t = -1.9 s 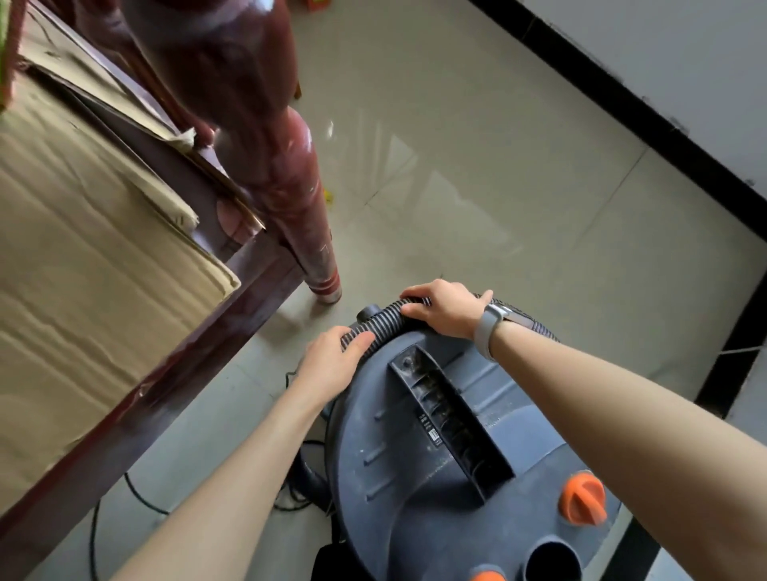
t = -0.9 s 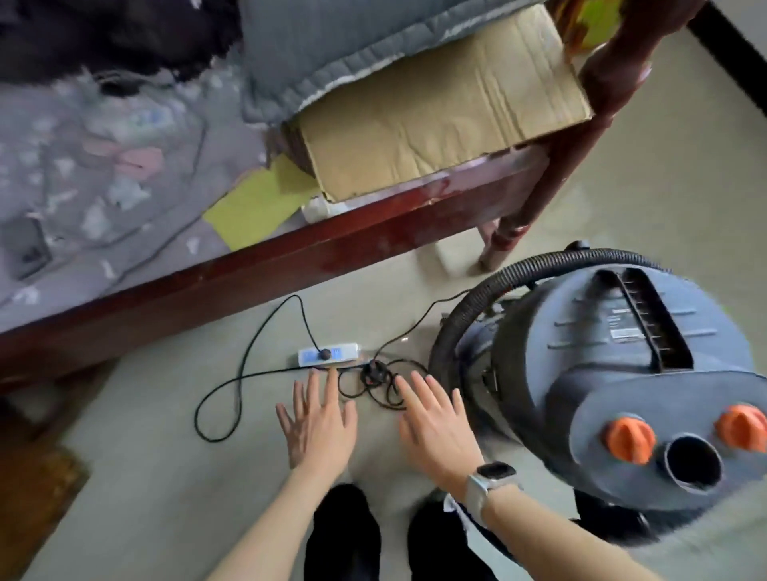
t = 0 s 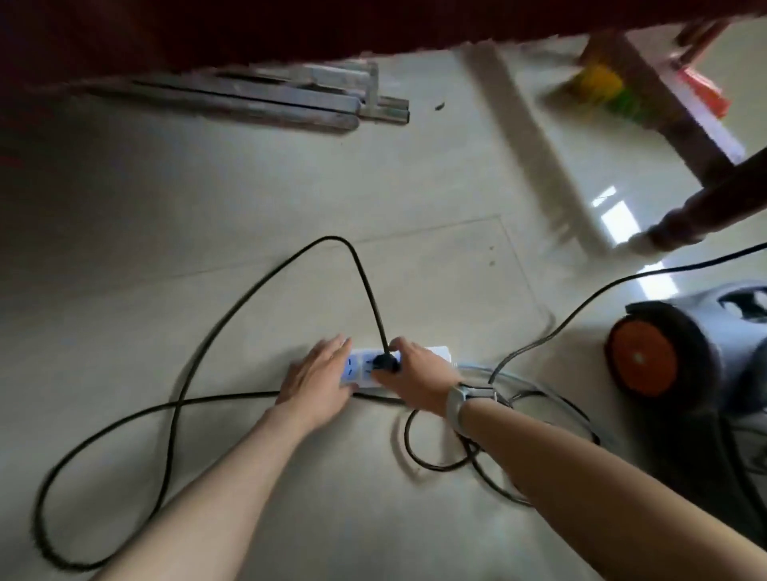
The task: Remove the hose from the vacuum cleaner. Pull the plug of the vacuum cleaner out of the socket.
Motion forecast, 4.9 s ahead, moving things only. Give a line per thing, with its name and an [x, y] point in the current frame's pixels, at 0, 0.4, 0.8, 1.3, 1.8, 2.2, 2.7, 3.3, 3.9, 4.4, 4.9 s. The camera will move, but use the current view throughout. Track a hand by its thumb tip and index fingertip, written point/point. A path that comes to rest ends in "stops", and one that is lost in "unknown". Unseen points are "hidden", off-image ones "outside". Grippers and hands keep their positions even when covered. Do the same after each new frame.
black power cord with plug: [330, 240] [332, 240] [346, 247] [415, 334] [519, 522] hidden hidden hidden hidden hidden hidden
left hand: [355, 378]/[351, 333] [360, 376]/[358, 328] [358, 378]/[334, 332] [358, 347]/[349, 367] unknown
right hand: [375, 365]/[392, 351] [378, 354]/[390, 360] [385, 367]/[404, 386] [493, 362]/[521, 381] unknown

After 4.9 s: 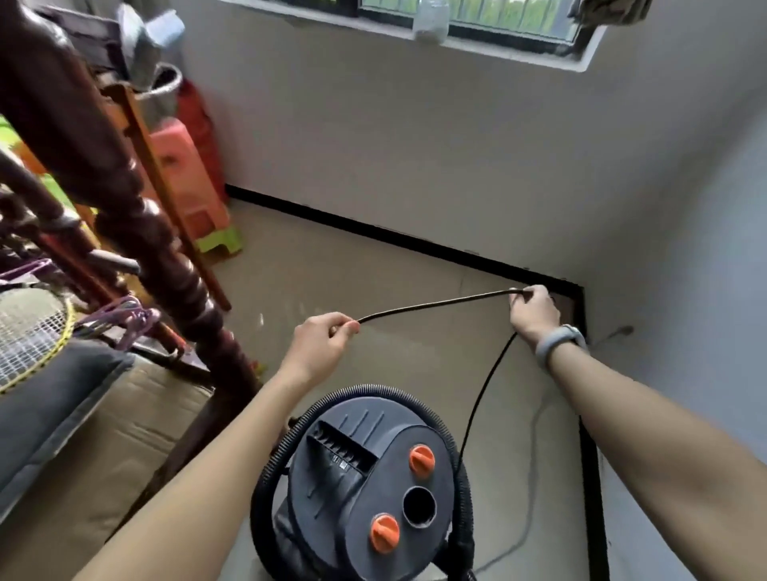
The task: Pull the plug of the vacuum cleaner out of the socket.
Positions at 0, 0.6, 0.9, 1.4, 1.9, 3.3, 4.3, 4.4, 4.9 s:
gray canister vacuum cleaner with orange knobs: [366, 485] [366, 485] [366, 485] [366, 485] [366, 485] [366, 485] [367, 439] [367, 426] [389, 346]
black ribbed vacuum hose: [294, 434] [294, 434] [294, 434] [294, 434] [294, 434] [294, 434] [291, 377] [292, 365] [326, 317]
black power cord with plug: [437, 303] [310, 409] [278, 463] [241, 509] outside outside stops
left hand: [354, 320]/[357, 328] [247, 439]/[258, 446] [224, 496]/[236, 494] [183, 573]/[197, 568] [273, 574]/[265, 545] [303, 558]/[299, 537] [329, 427]/[328, 385] [334, 420]/[328, 380] [379, 354]/[358, 354]
right hand: [513, 294]/[520, 294] [344, 406]/[336, 391] [283, 507]/[269, 498] outside outside [421, 514]/[429, 480] [352, 466]/[356, 399] [356, 440]/[352, 384] [396, 338]/[374, 307]

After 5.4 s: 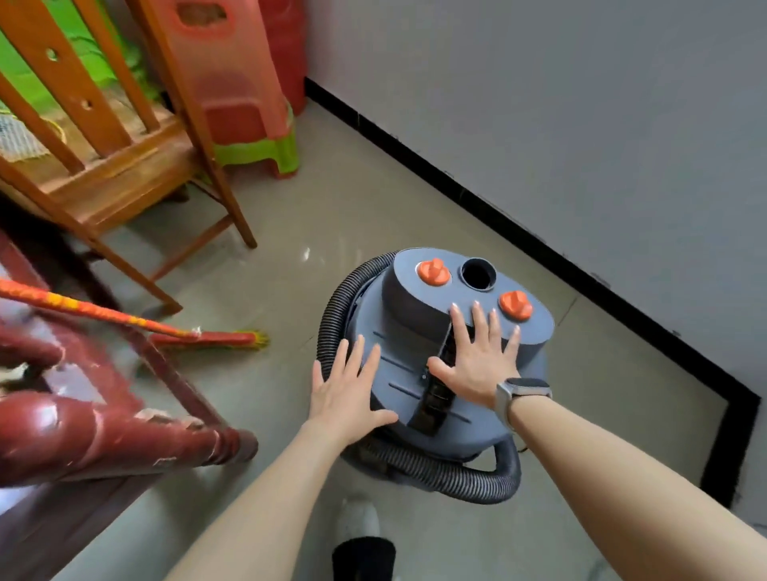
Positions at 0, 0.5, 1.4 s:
gray canister vacuum cleaner with orange knobs: [441, 353] [416, 214] [329, 77]
black ribbed vacuum hose: [333, 317] [315, 241] [254, 149]
left hand: [397, 411]/[375, 341] [406, 283]/[357, 223] [335, 134]/[284, 106]
right hand: [428, 357]/[452, 304] [413, 231]/[409, 190] [326, 75]/[315, 66]

